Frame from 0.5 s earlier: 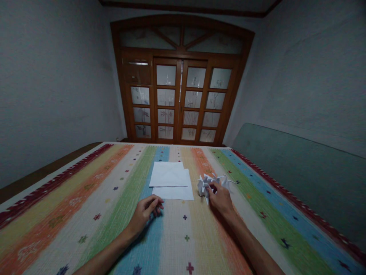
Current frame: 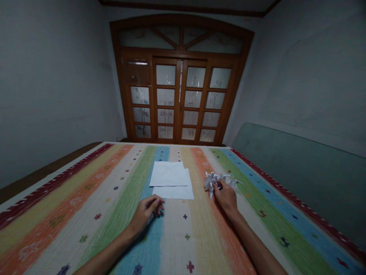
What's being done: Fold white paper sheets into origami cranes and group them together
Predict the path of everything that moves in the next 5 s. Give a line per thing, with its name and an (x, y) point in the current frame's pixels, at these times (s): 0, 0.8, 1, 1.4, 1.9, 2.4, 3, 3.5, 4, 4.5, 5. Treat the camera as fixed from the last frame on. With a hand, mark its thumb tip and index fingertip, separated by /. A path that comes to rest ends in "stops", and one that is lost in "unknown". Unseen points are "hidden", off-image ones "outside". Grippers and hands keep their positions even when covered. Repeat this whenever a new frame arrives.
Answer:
white paper sheet: (169, 174) (169, 174) (169, 174) (169, 174) (171, 186) (171, 204) (171, 212) stops
left hand: (161, 199)/(164, 205) (154, 196)/(158, 193) (154, 195)/(157, 189) (155, 196)/(156, 189) (159, 208)/(167, 209) (153, 230)/(163, 231) (158, 234)/(154, 242) (172, 223)/(174, 201) (163, 207)/(163, 191) (160, 207)/(160, 191) (153, 208)/(158, 193)
right hand: (214, 184)/(213, 183) (210, 185)/(210, 179) (213, 184)/(212, 177) (205, 190)/(200, 186) (195, 202)/(187, 197) (192, 204)/(185, 204) (178, 222)/(172, 207) (176, 217)/(173, 200) (181, 208)/(181, 193) (183, 207)/(183, 192) (187, 208)/(183, 194)

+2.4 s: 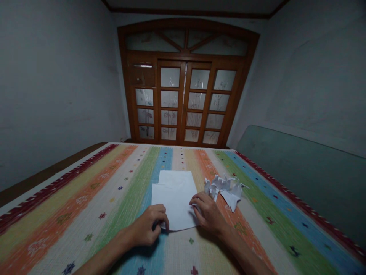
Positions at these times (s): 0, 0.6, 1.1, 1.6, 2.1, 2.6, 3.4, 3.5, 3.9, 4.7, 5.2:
white paper sheet: (174, 206) (175, 214) (175, 215) (175, 215) (175, 215) (175, 215) (176, 216) (175, 216) (176, 216) (176, 209) (175, 199)
left hand: (156, 232)/(167, 234) (161, 236)/(158, 244) (176, 225)/(178, 203) (167, 209)/(166, 193) (164, 209)/(163, 192) (156, 210)/(162, 195) (153, 215)/(162, 204) (151, 212)/(162, 204) (150, 207)/(161, 204) (157, 210)/(162, 209) (158, 204)/(160, 195)
right hand: (196, 207)/(189, 207) (182, 225)/(175, 210) (179, 219)/(176, 202) (184, 211)/(184, 195) (186, 210)/(187, 194) (191, 211)/(187, 196) (202, 216)/(189, 206) (206, 214)/(190, 206) (202, 213)/(189, 207) (197, 206)/(190, 207) (193, 206)/(193, 211)

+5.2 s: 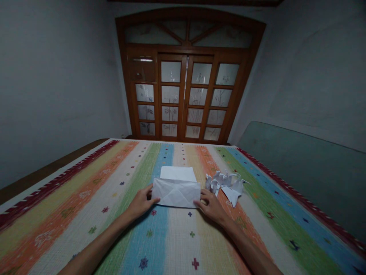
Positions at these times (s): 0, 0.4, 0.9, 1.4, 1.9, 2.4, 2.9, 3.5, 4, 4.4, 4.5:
white paper sheet: (177, 194) (176, 195) (176, 195) (177, 196) (177, 198) (177, 198) (177, 206) (179, 213) (178, 205) (179, 202) (178, 202)
left hand: (160, 199)/(161, 190) (158, 202)/(157, 179) (157, 199)/(164, 193) (163, 207)/(170, 197) (163, 207)/(169, 204) (158, 198)/(166, 189) (161, 210)/(169, 186) (167, 213)/(170, 187) (163, 204)/(166, 187) (160, 204)/(168, 195) (156, 208)/(169, 198)
right hand: (194, 201)/(194, 206) (195, 200)/(197, 203) (196, 201)/(189, 196) (187, 211)/(182, 200) (189, 210)/(184, 203) (188, 213)/(183, 207) (188, 211)/(183, 206) (189, 206)/(184, 199) (181, 217)/(179, 211) (183, 214)/(180, 214) (184, 213)/(180, 214)

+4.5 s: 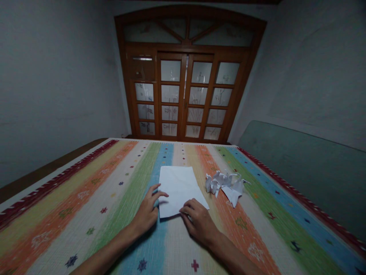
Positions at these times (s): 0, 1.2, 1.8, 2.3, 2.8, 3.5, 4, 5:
white paper sheet: (178, 202) (178, 204) (179, 204) (180, 202) (180, 209) (176, 211) stops
left hand: (155, 209)/(168, 198) (168, 214)/(175, 205) (166, 212)/(178, 209) (167, 201)/(172, 198) (168, 211)/(172, 208) (169, 217)/(177, 201) (172, 227)/(177, 200) (172, 224)/(179, 205)
right hand: (183, 214)/(179, 214) (183, 216)/(181, 216) (180, 216)/(177, 218) (195, 197)/(192, 192) (193, 203)/(190, 189) (181, 224)/(179, 195) (176, 237)/(173, 205) (178, 225)/(175, 205)

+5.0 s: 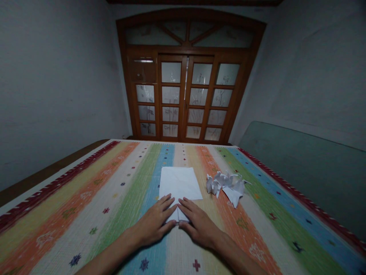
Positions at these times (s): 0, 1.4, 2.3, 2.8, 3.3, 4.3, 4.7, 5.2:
left hand: (174, 224)/(180, 206) (168, 218)/(179, 208) (160, 216)/(174, 200) (162, 209)/(174, 197) (169, 208)/(175, 200) (171, 218)/(176, 215) (169, 220)/(178, 207) (172, 211)/(175, 202)
right hand: (180, 225)/(176, 206) (183, 221)/(172, 214) (180, 220)/(176, 200) (186, 221)/(177, 201) (189, 215)/(179, 204) (192, 217)/(182, 213) (188, 209)/(184, 212) (188, 207)/(185, 199)

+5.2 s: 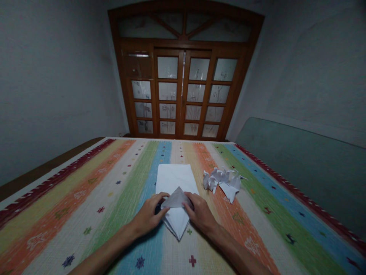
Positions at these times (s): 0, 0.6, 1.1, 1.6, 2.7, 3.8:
white paper sheet: (177, 212) (172, 214) (170, 214) (172, 216) (175, 217) (175, 224)
left hand: (169, 208)/(171, 199) (163, 204)/(168, 200) (163, 202)/(167, 196) (165, 201)/(169, 195) (165, 214)/(170, 201) (169, 216)/(172, 212)
right hand: (185, 203)/(182, 196) (183, 206)/(180, 194) (184, 216)/(178, 200) (181, 214)/(177, 196) (182, 210)/(177, 194) (173, 213)/(175, 213)

